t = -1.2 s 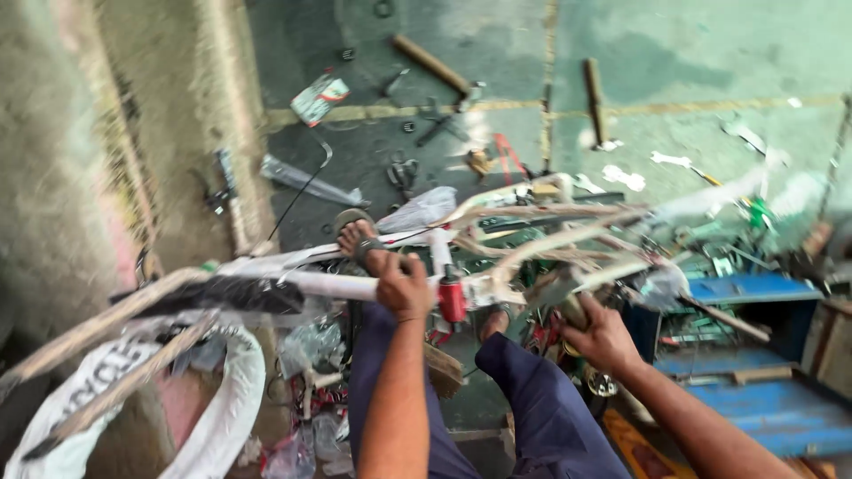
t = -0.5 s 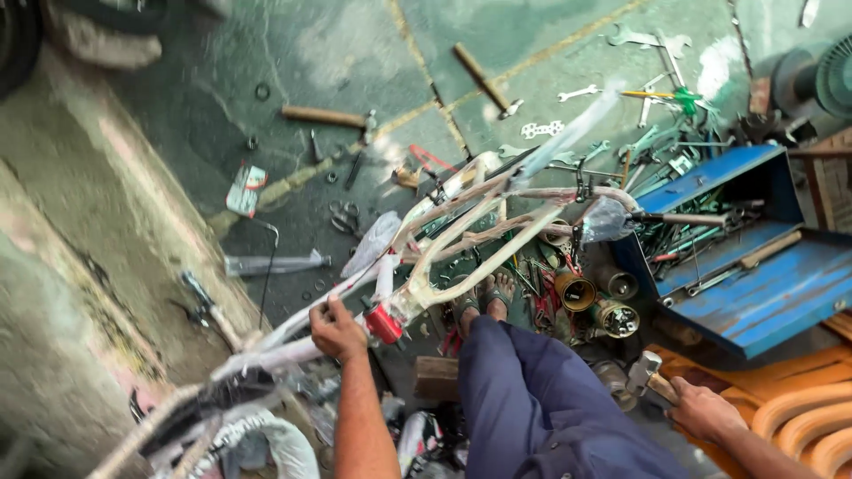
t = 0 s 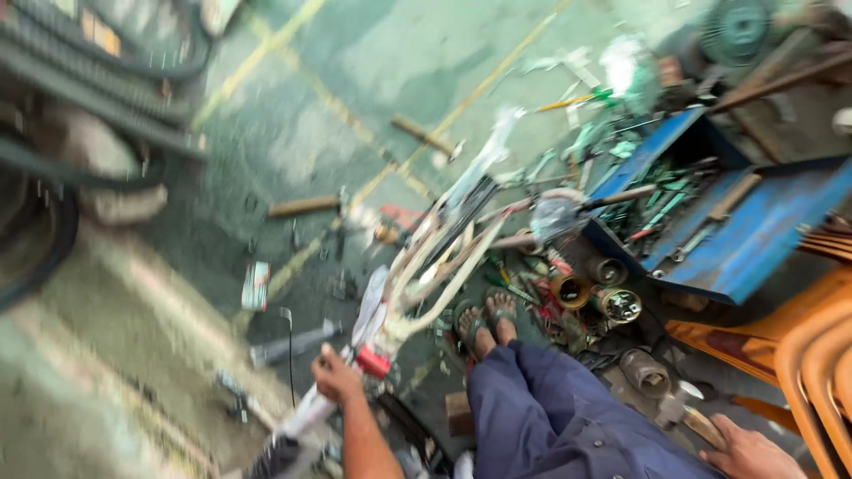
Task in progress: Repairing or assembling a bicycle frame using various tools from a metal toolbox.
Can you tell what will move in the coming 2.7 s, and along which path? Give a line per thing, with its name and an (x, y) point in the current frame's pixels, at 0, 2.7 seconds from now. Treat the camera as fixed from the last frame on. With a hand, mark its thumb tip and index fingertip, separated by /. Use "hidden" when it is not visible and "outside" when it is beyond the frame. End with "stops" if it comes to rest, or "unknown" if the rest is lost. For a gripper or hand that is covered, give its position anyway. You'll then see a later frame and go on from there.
white bicycle frame: (379, 343) (497, 177)
heavy club hammer with wooden handle: (690, 416) (840, 276)
left hand: (327, 346)/(329, 356) (529, 222)/(516, 214)
right hand: (698, 450)/(708, 424) (838, 250)/outside

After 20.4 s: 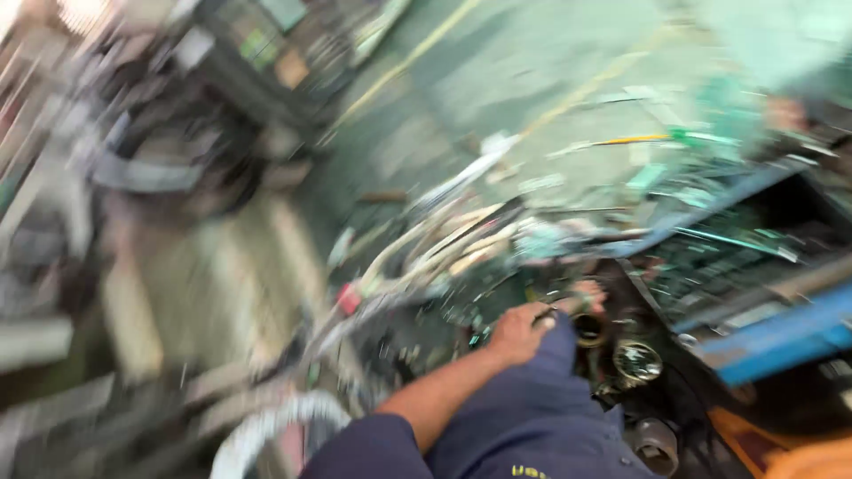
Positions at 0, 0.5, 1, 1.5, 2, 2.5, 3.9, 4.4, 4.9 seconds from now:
heavy club hammer with wooden handle: hidden hidden hidden hidden (518, 272) (499, 298) (262, 217) (231, 225) (276, 240)
small metal tube punch: (543, 317) (384, 432) (368, 407) (274, 389) (281, 299) (310, 252) (312, 254) stops
left hand: (546, 318)/(547, 308) (383, 432)/(384, 430) (372, 417)/(373, 409) (284, 395)/(286, 388) (284, 304)/(283, 300) (311, 256)/(311, 255) stops

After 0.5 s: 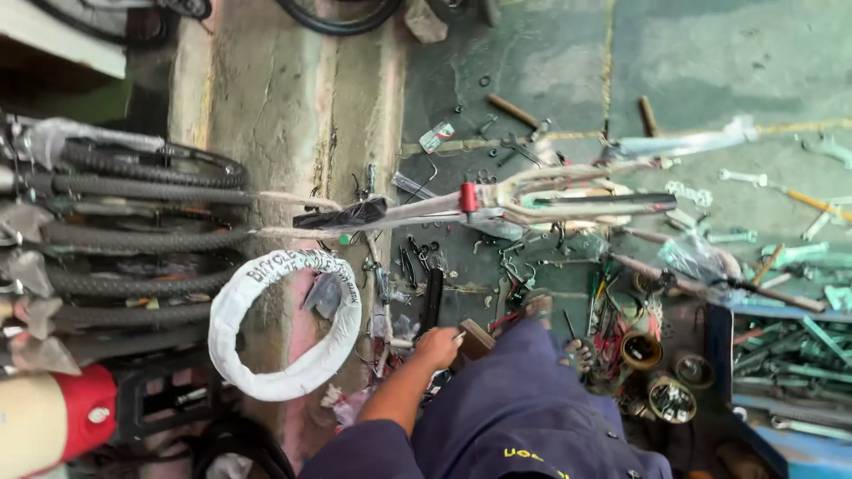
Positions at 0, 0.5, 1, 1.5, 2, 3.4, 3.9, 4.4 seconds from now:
heavy club hammer with wooden handle: hidden hidden hidden (659, 271) (628, 284) (475, 81) (452, 71) (467, 111)
small metal tube punch: (459, 337) (451, 308) (402, 249) (435, 170) (481, 142) (480, 145) (482, 152) (480, 152)
left hand: (461, 336)/(457, 335) (454, 319)/(454, 313) (412, 260)/(415, 254) (438, 177)/(436, 172) (483, 147)/(480, 145) (483, 148)/(481, 143) (485, 154)/(483, 150) (483, 151)/(481, 143)

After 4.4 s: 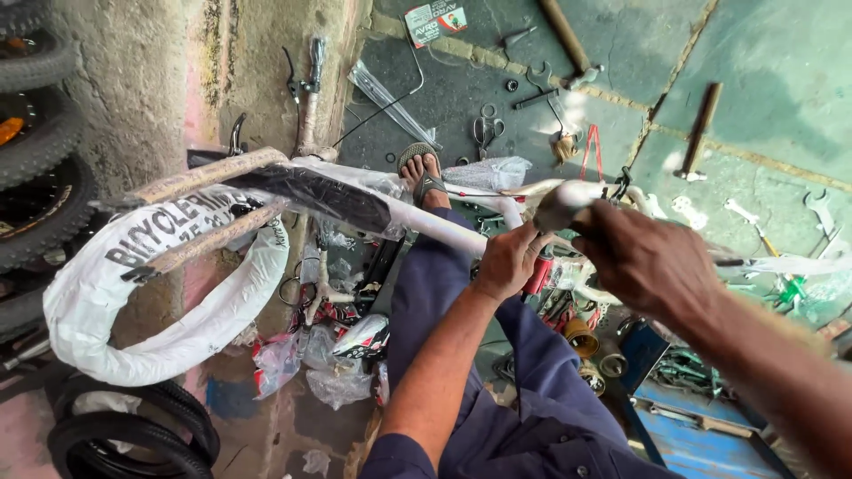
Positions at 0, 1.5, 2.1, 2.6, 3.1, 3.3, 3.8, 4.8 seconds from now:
heavy club hammer with wooden handle: (575, 213) (724, 271) (715, 276) (766, 259) (719, 253) (706, 243) (806, 248) (610, 227)
small metal tube punch: (543, 236) (585, 231) (586, 231) (588, 232) (592, 232) (588, 231) (575, 233) (555, 243)
left hand: (550, 236)/(551, 219) (577, 246)/(576, 233) (576, 247)/(577, 231) (576, 248)/(579, 232) (578, 248)/(582, 233) (574, 248)/(578, 235) (569, 248)/(569, 235) (557, 248)/(560, 234)
right hand: (583, 240)/(598, 231) (705, 284)/(720, 267) (695, 289)/(712, 278) (707, 266)/(711, 260) (680, 256)/(681, 248) (681, 267)/(687, 267) (729, 255)/(741, 232) (608, 264)/(621, 250)

